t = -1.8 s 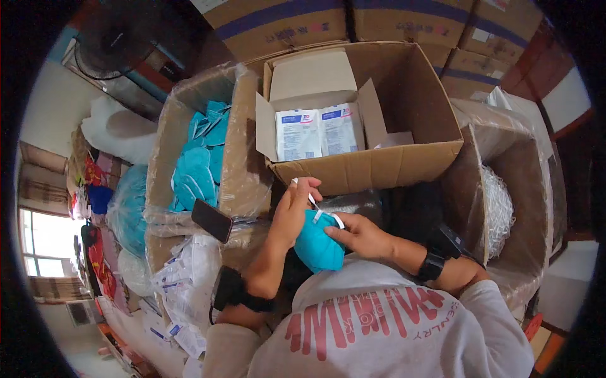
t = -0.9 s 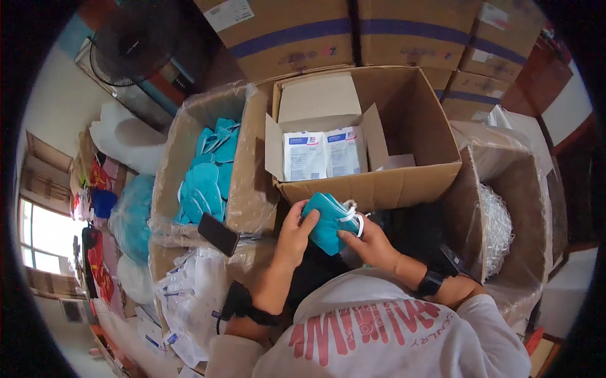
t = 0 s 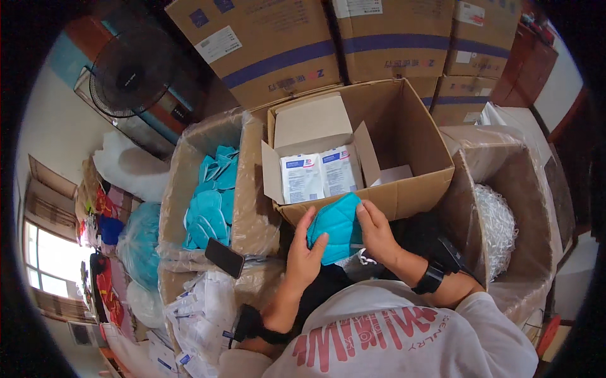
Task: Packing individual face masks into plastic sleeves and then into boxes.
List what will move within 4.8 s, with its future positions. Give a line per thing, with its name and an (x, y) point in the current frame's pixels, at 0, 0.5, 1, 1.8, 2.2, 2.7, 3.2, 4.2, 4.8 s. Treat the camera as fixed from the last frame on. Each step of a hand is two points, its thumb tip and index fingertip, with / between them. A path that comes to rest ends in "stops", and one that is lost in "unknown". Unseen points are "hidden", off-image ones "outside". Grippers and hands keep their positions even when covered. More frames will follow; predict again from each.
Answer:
teal face masks: (334, 230) (324, 235) (320, 240) (269, 241) (306, 302) (289, 255) (219, 222) (285, 189) (248, 178)
white elastic straps: (364, 256) (348, 255) (334, 262) (317, 240) (336, 256) (306, 242) (319, 287) (287, 222) (509, 181)
left hand: (327, 234)/(313, 211) (305, 227)/(301, 212) (303, 230)/(298, 213) (272, 201)/(270, 209) (331, 294)/(329, 288) (292, 221)/(287, 228) (205, 190)/(211, 200) (269, 158)/(273, 174) (207, 159)/(218, 161)
right hand: (358, 209)/(350, 208) (345, 228)/(336, 227) (340, 228)/(331, 230) (352, 241)/(355, 254) (343, 224)/(343, 237) (297, 250)/(309, 238) (325, 299)/(329, 297) (275, 227)/(286, 229) (513, 185)/(513, 182)

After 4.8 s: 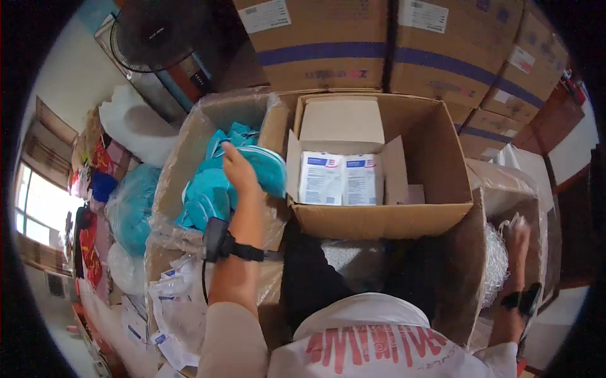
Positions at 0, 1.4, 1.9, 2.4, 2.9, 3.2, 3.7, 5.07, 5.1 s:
plastic mask sleeves: hidden (348, 169) (351, 171) (348, 175) (357, 155) (381, 217) (375, 235) (332, 259) (332, 258)
teal face masks: hidden hidden hidden hidden (357, 157) (379, 220) (372, 243) (318, 244) (321, 246)
left hand: (221, 142)/(231, 146) (347, 178)/(346, 166) (350, 188)/(347, 176) (351, 199)/(345, 186) (315, 166)/(321, 162) (337, 242)/(348, 211) (364, 222)/(364, 206) (300, 214)/(302, 211) (305, 217)/(306, 213)
right hand: (516, 227)/(516, 225) (427, 242)/(422, 242) (418, 253)/(415, 252) (432, 267)/(429, 266) (425, 224)/(419, 215) (418, 193)/(403, 185) (407, 225)/(408, 198) (374, 296)/(373, 284) (374, 286)/(371, 275)

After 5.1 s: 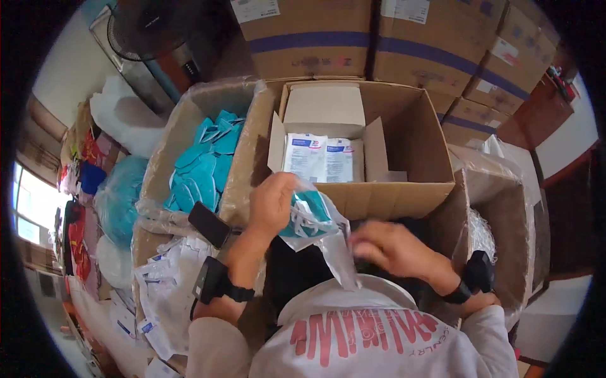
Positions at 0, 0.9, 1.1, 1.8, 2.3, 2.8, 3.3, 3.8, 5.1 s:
plastic mask sleeves: (317, 225) (343, 235) (345, 235) (341, 216) (332, 210) (316, 233) (287, 243) (284, 253) (285, 259)
teal face masks: (307, 213) (321, 215) (321, 213) (392, 227) (361, 241) (353, 250) (345, 261) (343, 266) (340, 270)
left hand: (291, 182)/(293, 180) (309, 188)/(309, 185) (311, 188)/(310, 185) (287, 190)/(292, 187) (292, 192)/(299, 186) (299, 209)/(305, 199) (289, 228)/(295, 218) (293, 237)/(297, 227) (270, 242)/(271, 237)
right hand: (359, 253)/(356, 242) (329, 212)/(338, 199) (326, 212)/(335, 198) (380, 176)/(375, 182) (338, 203)/(340, 190) (319, 222)/(315, 210) (311, 241)/(311, 232) (314, 247)/(313, 242) (303, 244)/(304, 253)

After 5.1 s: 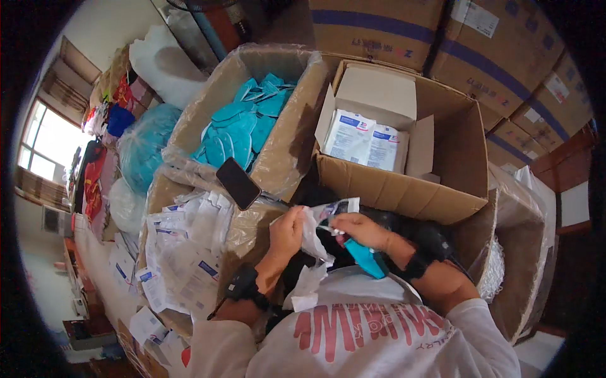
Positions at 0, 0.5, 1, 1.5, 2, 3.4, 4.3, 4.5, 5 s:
plastic mask sleeves: (318, 234) (306, 228) (307, 232) (170, 256) (201, 235) (213, 243) stops
teal face masks: (365, 258) (384, 237) (396, 272) (420, 269) (456, 236) (416, 209) (395, 209) (392, 211) (399, 224)
white elastic straps: hidden hidden hidden hidden (450, 205) hidden (413, 246) (405, 245) (392, 235)
left hand: (300, 214)/(302, 209) (312, 226)/(309, 217) (300, 227)/(290, 206) (185, 240)/(177, 230) (175, 211)/(169, 202) (401, 202)/(407, 199) (390, 202)/(392, 192) (388, 202)/(389, 194) (428, 181)/(427, 171)
right hand: (335, 223)/(332, 233) (390, 197)/(389, 210) (365, 268)/(367, 263) (397, 255)/(396, 253) (469, 171)/(451, 179) (437, 155)/(435, 152) (420, 201)/(427, 179) (425, 200)/(434, 178) (403, 197)/(406, 179)

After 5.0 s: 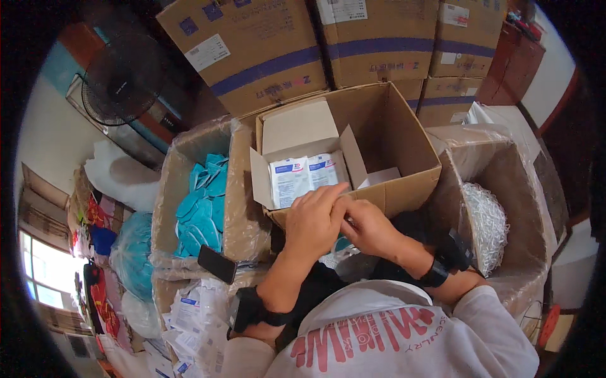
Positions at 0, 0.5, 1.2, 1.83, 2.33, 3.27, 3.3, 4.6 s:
teal face masks: (341, 245) (310, 226) (276, 285) (294, 311) (280, 280) (253, 209) (254, 210) (270, 273)
white elastic straps: (341, 256) (326, 253) (339, 236) (332, 278) (304, 299) (288, 247) (289, 248) (304, 269)
left hand: (343, 199)/(343, 188) (316, 172)/(310, 176) (316, 261)/(319, 248) (341, 291)/(334, 293) (352, 314)/(353, 315) (228, 145)/(242, 151) (225, 146)/(239, 150) (289, 238)/(290, 222)
right hand: (334, 221)/(332, 203) (328, 234)/(321, 225) (364, 211)/(362, 219) (350, 293)/(353, 288) (448, 283)/(448, 283) (316, 244)/(302, 268) (316, 249)/(302, 270) (320, 250)/(325, 252)

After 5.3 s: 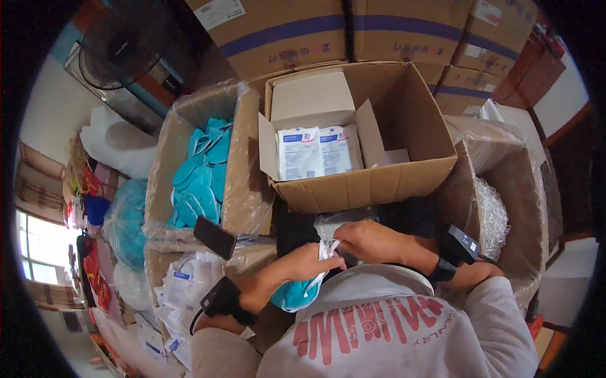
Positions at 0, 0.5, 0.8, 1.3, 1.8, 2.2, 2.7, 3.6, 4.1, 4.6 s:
teal face masks: (297, 290) (310, 291) (319, 287) (324, 297) (319, 253) (311, 226) (317, 184) (301, 175) (285, 162) (294, 160)
white elastic straps: (327, 252) (345, 261) (369, 287) (345, 261) (308, 277) (334, 239) (356, 205) (308, 205) (326, 206) (341, 229)
left hand: (339, 260)/(340, 258) (347, 272)/(341, 265) (369, 296)/(363, 286) (357, 271)/(358, 268) (371, 215)/(351, 213) (311, 158)/(314, 180) (284, 115)/(295, 137) (239, 139)/(264, 147) (230, 132)/(252, 137) (243, 115)/(264, 126)
right hand: (341, 246)/(342, 242) (358, 279)/(357, 274) (409, 305)/(399, 302) (489, 221)/(484, 224) (402, 216)/(401, 161) (339, 235)/(332, 232) (279, 263)/(284, 261) (309, 196)/(311, 200) (333, 171)/(321, 180) (323, 183)/(322, 185)

